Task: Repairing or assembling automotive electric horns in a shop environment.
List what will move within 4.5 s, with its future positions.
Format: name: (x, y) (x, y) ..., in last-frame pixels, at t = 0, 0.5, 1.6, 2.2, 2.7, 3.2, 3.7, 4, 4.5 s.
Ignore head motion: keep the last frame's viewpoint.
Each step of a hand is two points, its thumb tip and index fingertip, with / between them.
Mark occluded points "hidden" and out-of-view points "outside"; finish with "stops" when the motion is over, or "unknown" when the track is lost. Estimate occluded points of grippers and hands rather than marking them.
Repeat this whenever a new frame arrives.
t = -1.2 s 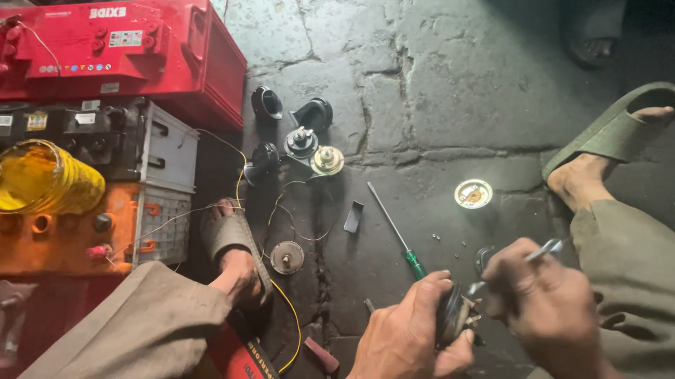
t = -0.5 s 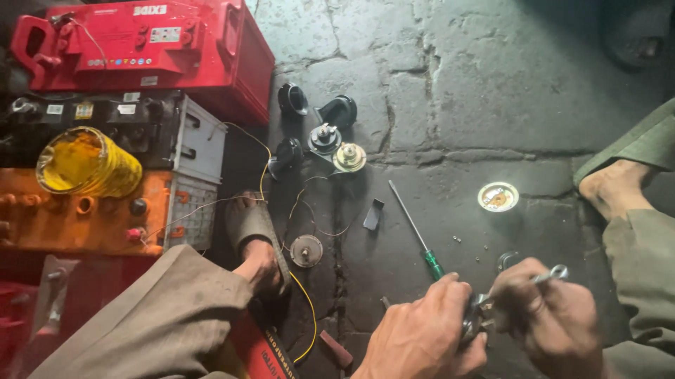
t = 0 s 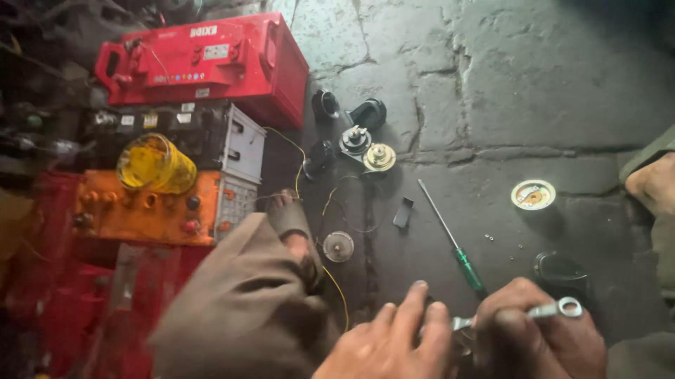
round metal horn body: (451, 342) (430, 358) (388, 346) (391, 334) (405, 361) (439, 333) (434, 318) (439, 314) (433, 322)
small silver combination wrench: (517, 316) (520, 369) (427, 224) (430, 235) stops
folded grey sandpaper strip: (403, 213) (403, 213) (403, 213) (415, 214) (476, 288) (480, 332) (469, 326) (474, 326) (463, 330)
left hand: (436, 339)/(430, 306) (409, 359)/(413, 332) (350, 344)/(348, 332) (369, 344)/(368, 313) outside/(394, 320) (442, 337)/(442, 305) (455, 349)/(424, 286) (458, 352)/(419, 287) (441, 353)/(419, 296)
right hand: (511, 315)/(493, 329) (507, 361)/(481, 364) (424, 230)/(439, 229) (424, 204)/(425, 198) (471, 257)/(460, 255) (461, 310)/(455, 309) (448, 302)/(448, 309) (458, 303)/(456, 309) (447, 303)/(452, 295)

